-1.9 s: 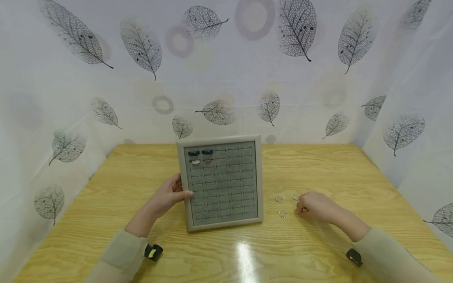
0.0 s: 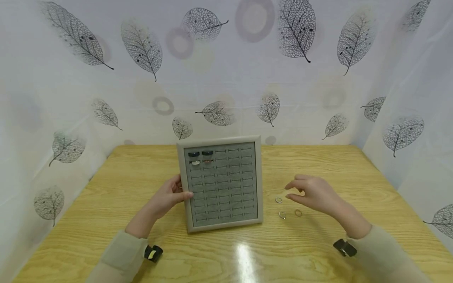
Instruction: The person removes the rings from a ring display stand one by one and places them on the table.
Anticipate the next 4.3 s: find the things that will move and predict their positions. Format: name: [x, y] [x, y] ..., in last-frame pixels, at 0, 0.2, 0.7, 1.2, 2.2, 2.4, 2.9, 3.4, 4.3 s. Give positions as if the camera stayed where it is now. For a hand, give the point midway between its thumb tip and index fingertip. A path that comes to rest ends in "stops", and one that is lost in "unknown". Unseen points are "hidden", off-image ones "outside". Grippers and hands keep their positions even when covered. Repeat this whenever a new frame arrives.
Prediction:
right hand: [287, 195] [283, 192] [269, 186] [254, 178] [220, 166] [215, 161] [206, 154] stops

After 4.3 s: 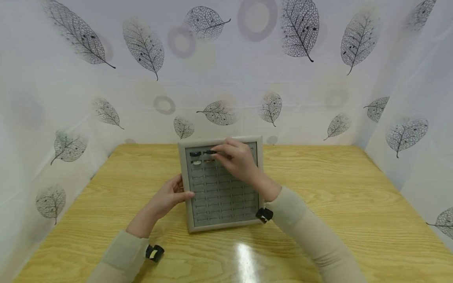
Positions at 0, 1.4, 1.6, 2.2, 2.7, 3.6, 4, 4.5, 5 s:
wide black ring: [211, 152] [276, 186] [280, 195] [285, 227] [287, 230] stops
right hand: [211, 154] [276, 191] [280, 200] [286, 232] [290, 237] [292, 239] [288, 233] [282, 216] [260, 200]

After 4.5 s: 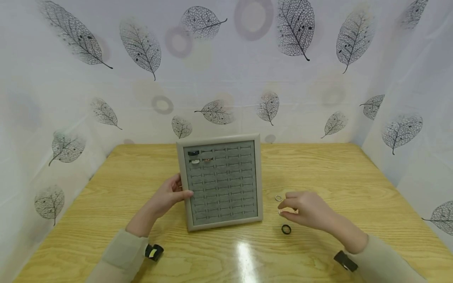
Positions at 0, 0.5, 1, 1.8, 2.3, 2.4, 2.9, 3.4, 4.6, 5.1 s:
thin rose-gold ring: [207, 160] [207, 160] [207, 160] [207, 160] [207, 160] [207, 160] [209, 161] [220, 163] [287, 199] [295, 221]
right hand: [279, 214] [258, 198] [237, 179] [207, 164] [205, 162] [205, 161] [208, 163] [219, 165] [287, 203] [297, 224]

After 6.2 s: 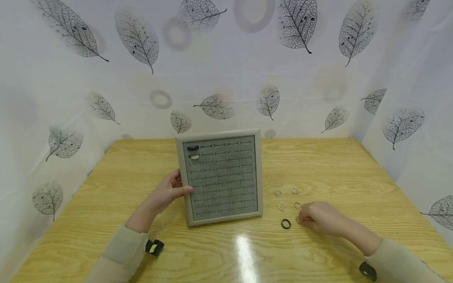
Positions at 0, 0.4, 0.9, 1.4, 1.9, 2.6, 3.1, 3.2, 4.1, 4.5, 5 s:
right hand: [301, 225] [300, 225] [290, 215] [275, 204] [257, 194] [223, 176] [201, 155] [197, 153] [193, 150] [193, 148] [201, 147]

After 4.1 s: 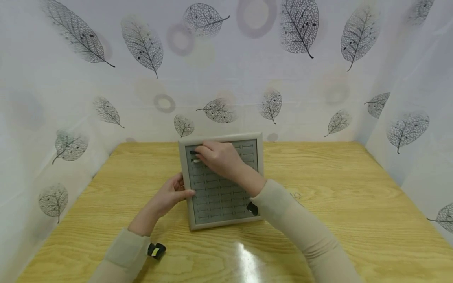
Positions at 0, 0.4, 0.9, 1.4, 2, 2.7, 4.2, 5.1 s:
wide black ring: [195, 152] [195, 152] [201, 148] [224, 159] [257, 181] [281, 218] [292, 245] [292, 246]
right hand: [195, 153] [196, 151] [203, 150] [226, 162] [259, 185] [283, 223] [294, 253] [276, 211]

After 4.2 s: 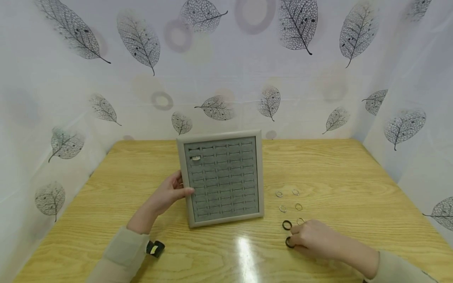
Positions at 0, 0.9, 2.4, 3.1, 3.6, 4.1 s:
ring with white stone: [196, 158] [196, 158] [196, 158] [195, 159] [196, 157] [206, 166]
right hand: [292, 250] [275, 209] [198, 160] [195, 160] [197, 159] [207, 169]

